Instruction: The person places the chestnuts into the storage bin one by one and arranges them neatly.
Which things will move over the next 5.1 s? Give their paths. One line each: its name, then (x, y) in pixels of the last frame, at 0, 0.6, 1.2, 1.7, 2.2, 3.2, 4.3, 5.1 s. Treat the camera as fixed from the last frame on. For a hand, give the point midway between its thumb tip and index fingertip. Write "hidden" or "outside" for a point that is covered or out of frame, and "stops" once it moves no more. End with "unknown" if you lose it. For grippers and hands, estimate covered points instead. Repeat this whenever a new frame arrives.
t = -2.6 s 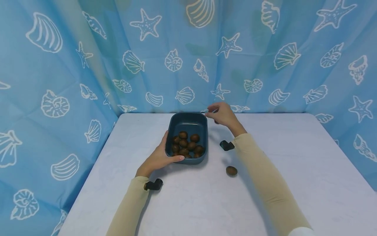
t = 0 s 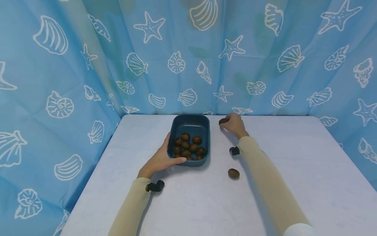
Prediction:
brown chestnut: (223, 121) (222, 120) (217, 120) (214, 122) (207, 127) (203, 138) (203, 138) (202, 143)
right hand: (225, 122) (224, 120) (219, 120) (214, 124) (209, 128) (203, 139) (203, 140) (219, 132)

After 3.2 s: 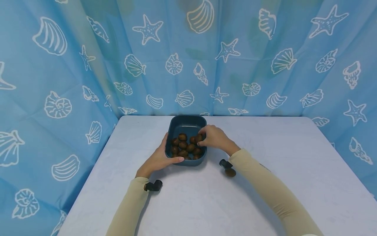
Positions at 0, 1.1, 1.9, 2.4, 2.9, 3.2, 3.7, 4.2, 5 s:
brown chestnut: (230, 172) (230, 172) (230, 172) (230, 172) (230, 172) (230, 172) (230, 172) (228, 171) (221, 163)
right hand: (201, 139) (200, 140) (216, 132) (225, 144) (225, 156) (227, 164) (231, 172) (228, 172) (223, 164)

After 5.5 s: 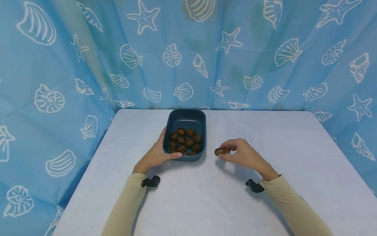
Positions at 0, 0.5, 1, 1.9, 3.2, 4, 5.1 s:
brown chestnut: (220, 151) (221, 140) (220, 128) (212, 117) (199, 124) (198, 127) (198, 128)
right hand: (221, 152) (222, 141) (221, 129) (212, 118) (199, 125) (199, 128) (200, 124)

